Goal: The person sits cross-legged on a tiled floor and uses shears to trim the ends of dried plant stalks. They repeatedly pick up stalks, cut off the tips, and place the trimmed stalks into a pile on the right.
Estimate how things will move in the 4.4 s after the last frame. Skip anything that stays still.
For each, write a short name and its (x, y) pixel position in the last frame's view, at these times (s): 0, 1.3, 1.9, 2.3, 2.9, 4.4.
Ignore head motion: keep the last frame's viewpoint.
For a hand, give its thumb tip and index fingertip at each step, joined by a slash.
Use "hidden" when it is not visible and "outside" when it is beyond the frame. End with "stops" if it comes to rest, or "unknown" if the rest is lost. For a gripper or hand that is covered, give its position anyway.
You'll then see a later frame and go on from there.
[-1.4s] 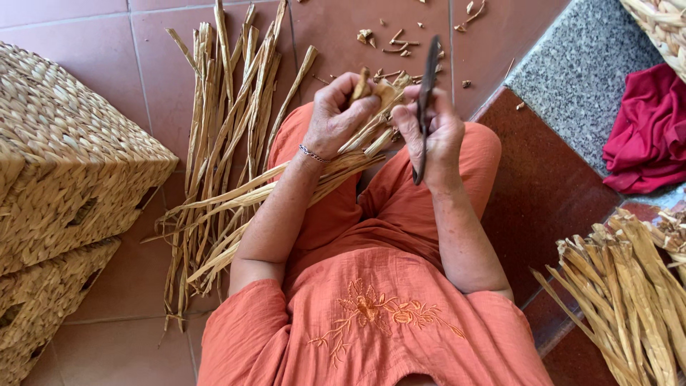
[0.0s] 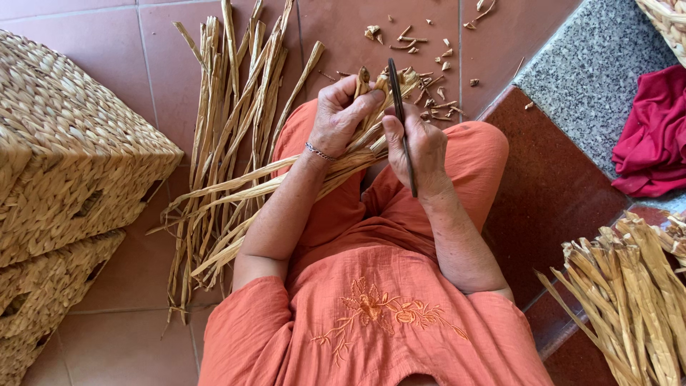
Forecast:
dark metal shears: (401, 120) (435, 110) (401, 126) (394, 131) (397, 126) (407, 126)
left hand: (377, 95)/(378, 94) (380, 110)/(379, 107) (362, 81)/(361, 73) (369, 90)/(370, 83) (376, 100)/(378, 99) (368, 96)/(364, 94)
right hand: (388, 119)/(392, 110) (403, 119)/(418, 100) (387, 130)/(387, 95) (379, 134)/(388, 105) (387, 126)/(390, 112) (393, 125)/(389, 110)

